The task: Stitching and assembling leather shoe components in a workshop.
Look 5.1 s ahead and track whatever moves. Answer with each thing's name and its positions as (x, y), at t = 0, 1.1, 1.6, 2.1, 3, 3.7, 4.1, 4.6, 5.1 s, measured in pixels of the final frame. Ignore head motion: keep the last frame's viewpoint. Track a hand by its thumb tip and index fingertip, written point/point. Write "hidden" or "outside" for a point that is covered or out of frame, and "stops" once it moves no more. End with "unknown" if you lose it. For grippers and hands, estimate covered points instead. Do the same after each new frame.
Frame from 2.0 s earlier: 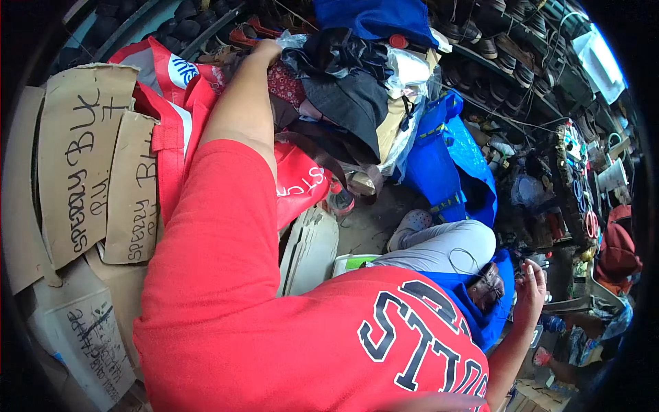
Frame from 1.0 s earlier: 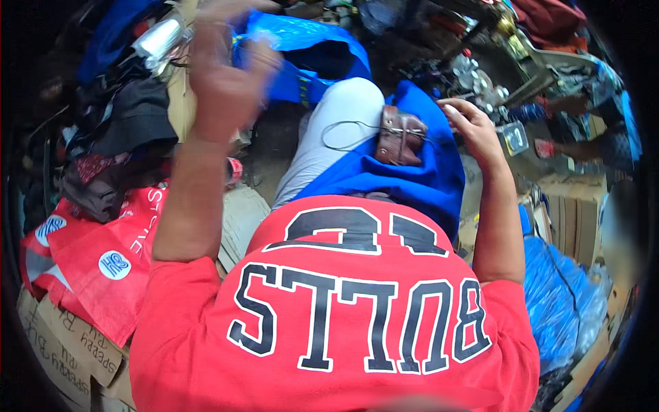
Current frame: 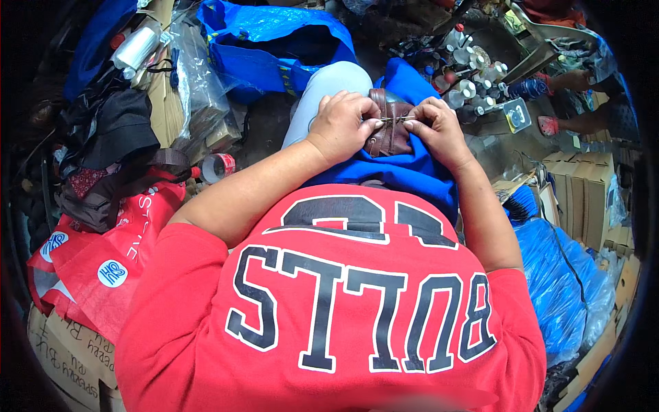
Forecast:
dark stitching thread: (391, 119) (368, 115) (356, 108) hidden hidden hidden hidden hidden (379, 117)
steel sewing needle: (386, 119) (419, 119) (413, 110) (407, 102) (412, 124) (412, 125) (409, 123) (396, 121) (395, 117)
steel sewing needle: (402, 119) hidden hidden hidden hidden hidden hidden hidden (378, 115)
left hand: (376, 124)/(370, 120) (322, 114)/(330, 111) (269, 47)/(273, 50) (374, 108)/(391, 86) (387, 118)/(399, 99) (389, 118)/(401, 97) (389, 118)/(400, 97) (388, 111)/(397, 93) (360, 112)/(371, 109)
right hand: (408, 124)/(413, 121) (442, 125)/(436, 121) (487, 85)/(481, 81) (416, 114)/(411, 103) (428, 132)/(425, 125) (428, 130)/(424, 123) (420, 126)/(415, 120) (410, 126)/(411, 120) (426, 131)/(407, 120)

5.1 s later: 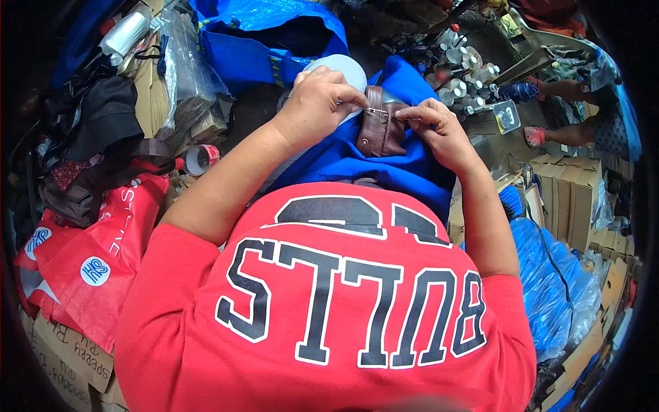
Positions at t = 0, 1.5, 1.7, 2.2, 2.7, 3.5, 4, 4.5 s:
dark stitching thread: (371, 111) (378, 111) (371, 106) (355, 96) (329, 90) hidden hidden hidden
steel sewing needle: (387, 112) (371, 107) (349, 100) (293, 86) hidden hidden hidden hidden
steel sewing needle: (371, 109) (402, 112) (419, 115) (454, 122) (434, 118) (397, 111) (392, 112) (391, 113)
left hand: (352, 106)/(364, 103) (360, 107)/(360, 101) (358, 107)/(370, 105) (287, 87)/(287, 86) (220, 31)/(218, 35) (370, 101)/(378, 85) (373, 106)/(388, 87) (375, 108)/(389, 90)
right hand: (418, 128)/(400, 116) (409, 115)/(410, 108) (401, 115)/(402, 112) (463, 124)/(464, 123) (519, 114)/(515, 114) (411, 117)/(409, 110) (403, 118)/(400, 111) (400, 119)/(398, 113)

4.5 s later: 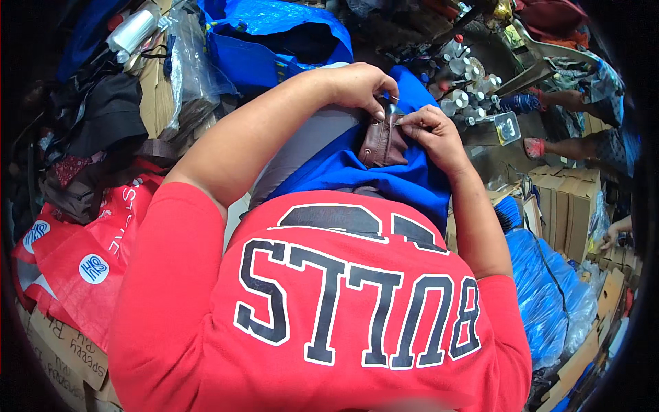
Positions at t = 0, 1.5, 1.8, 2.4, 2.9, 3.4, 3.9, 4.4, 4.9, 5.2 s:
steel sewing needle: hidden (382, 122) (381, 118) (389, 121) stops
steel sewing needle: (394, 124) (396, 123) (394, 120) (381, 115) (369, 112) (373, 116) (349, 112) (377, 115) (378, 116) (370, 114)
left hand: (378, 118)/(393, 100) (370, 120)/(379, 119) (357, 120)/(373, 114) (379, 123)/(384, 114) (353, 114)/(362, 103) (358, 114)/(352, 107) (341, 113)/(344, 103) (368, 112)/(372, 106) (361, 115)/(366, 111) (352, 129)/(356, 125)

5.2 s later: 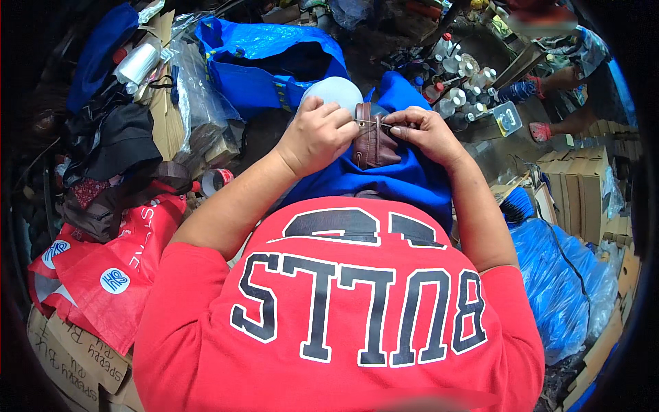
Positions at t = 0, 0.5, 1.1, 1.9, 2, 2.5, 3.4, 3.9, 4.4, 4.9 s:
dark stitching thread: (369, 124) (374, 123) (361, 121) (342, 119) (368, 122) (334, 112) hidden hidden hidden hidden
steel sewing needle: (386, 126) (388, 124) (346, 120) (284, 118) hidden hidden hidden hidden hidden hidden
steel sewing needle: (364, 122) (368, 121) (405, 124) (445, 129) (442, 130) (429, 135) (400, 146) (395, 130) (389, 132) (383, 133)
left hand: (349, 138)/(352, 133) (357, 121)/(361, 116) (369, 124)/(371, 117) (279, 120)/(279, 120) (273, 99)/(276, 101) (260, 70)/(264, 72) (379, 132)/(392, 116) (379, 132)/(392, 117) (379, 133)/(393, 117) (363, 112)/(380, 94)
right hand: (393, 132)/(386, 122) (394, 134)/(388, 121) (390, 130)/(394, 127) (452, 128)/(454, 128) (463, 106)/(459, 107) (482, 108)/(475, 103) (415, 150)/(411, 139) (408, 136)/(405, 128) (396, 138)/(393, 131) (398, 148)/(392, 135)

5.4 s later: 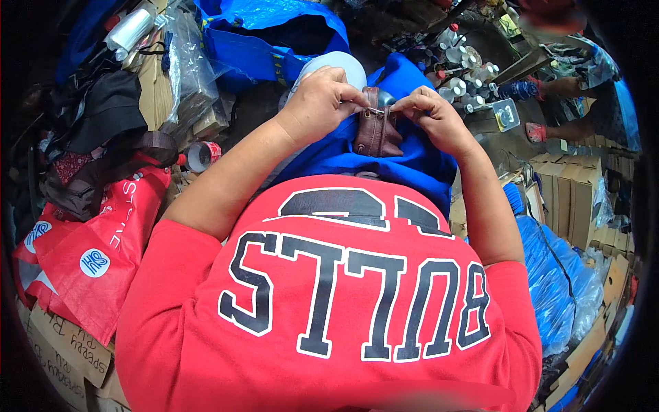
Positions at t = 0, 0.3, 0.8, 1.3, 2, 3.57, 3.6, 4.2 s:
right hand: (415, 118)/(396, 109) (415, 118)/(396, 110) (406, 122)/(394, 110) (402, 121)/(392, 108) (400, 123)/(391, 109) (404, 119)/(393, 109) (403, 119)/(392, 108) (392, 114)/(394, 106)

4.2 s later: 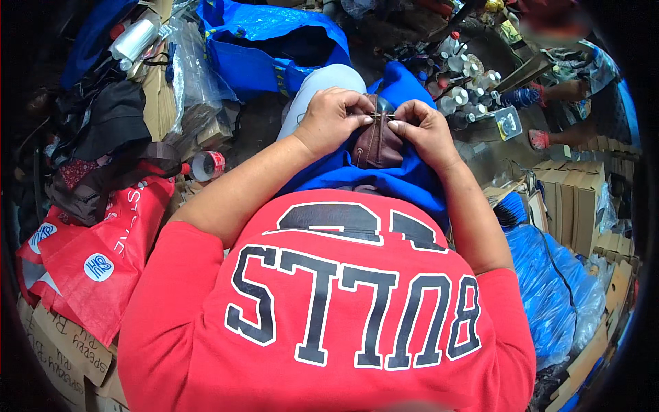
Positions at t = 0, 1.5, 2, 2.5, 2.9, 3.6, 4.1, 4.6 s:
brown leather shoe on a last: (378, 136) (378, 136) (378, 136) (378, 136) (369, 139) (373, 137) (373, 149) (377, 137)
dark stitching thread: hidden (349, 104) (350, 107) (335, 113) (338, 98) (363, 117) stops
left hand: (365, 120)/(368, 111) (287, 45)/(297, 54) (364, 83)/(367, 68) (371, 85)/(372, 73) (341, 83)/(346, 74) (347, 114)/(354, 110) (368, 109)/(370, 109) (356, 107)/(362, 105)
right hand: (391, 126)/(393, 118) (491, 88)/(479, 92) (446, 95)/(443, 83) (399, 86)/(398, 80) (373, 120)/(375, 102) (389, 143)/(388, 134) (387, 138)/(384, 128) (398, 138)/(404, 134)

